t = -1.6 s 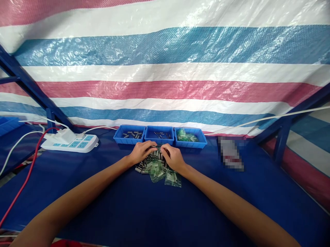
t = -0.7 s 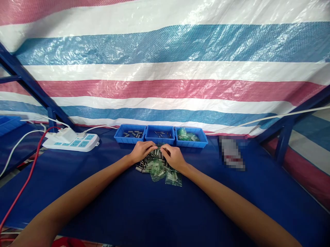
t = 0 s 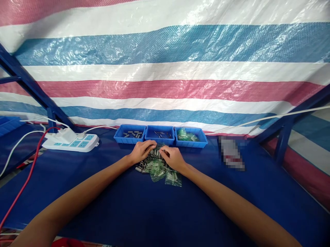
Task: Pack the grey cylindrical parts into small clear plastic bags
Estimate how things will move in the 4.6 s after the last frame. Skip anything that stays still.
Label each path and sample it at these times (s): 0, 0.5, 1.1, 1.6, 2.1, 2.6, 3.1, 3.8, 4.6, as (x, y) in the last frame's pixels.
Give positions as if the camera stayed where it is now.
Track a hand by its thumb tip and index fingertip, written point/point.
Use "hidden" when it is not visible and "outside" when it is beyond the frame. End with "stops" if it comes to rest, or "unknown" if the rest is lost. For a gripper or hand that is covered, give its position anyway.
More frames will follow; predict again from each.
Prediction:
right hand: (160, 151)/(160, 154) (161, 150)/(159, 150) (161, 151)/(158, 150) (161, 151)/(158, 150) (161, 151)/(157, 151) (161, 152)/(158, 153) (161, 152)/(157, 151) (161, 152)/(156, 148) (160, 152)/(158, 153)

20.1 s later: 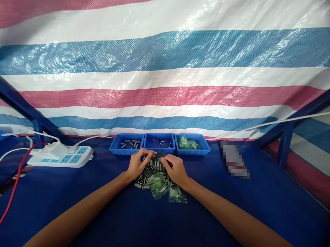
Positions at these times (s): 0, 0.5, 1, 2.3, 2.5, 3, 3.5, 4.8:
left hand: (152, 155)/(153, 154) (153, 158)/(158, 153) (154, 159)/(157, 153) (154, 157)/(155, 157) (154, 157)/(155, 158) (153, 157)/(154, 157) (154, 158)/(157, 157) (156, 161)/(156, 155)
right hand: (163, 158)/(164, 166) (164, 159)/(161, 162) (160, 162)/(160, 162) (165, 159)/(163, 164) (165, 158)/(163, 163) (163, 160)/(160, 162) (162, 160)/(160, 162) (163, 160)/(158, 159)

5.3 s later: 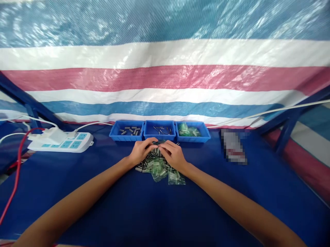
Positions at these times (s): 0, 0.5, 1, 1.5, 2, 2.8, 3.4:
small clear green-tinted plastic bag: (176, 178) (176, 178) (176, 178) (174, 167) (175, 167) (178, 166) (180, 163)
left hand: (157, 147)/(157, 141) (152, 139)/(154, 136) (144, 136)/(148, 135) (155, 173)/(157, 148) unknown
right hand: (161, 148)/(158, 147) (167, 142)/(165, 145) (167, 134)/(164, 129) (168, 169)/(168, 147) (171, 170)/(175, 151) (177, 169)/(179, 161) (186, 168)/(180, 162)

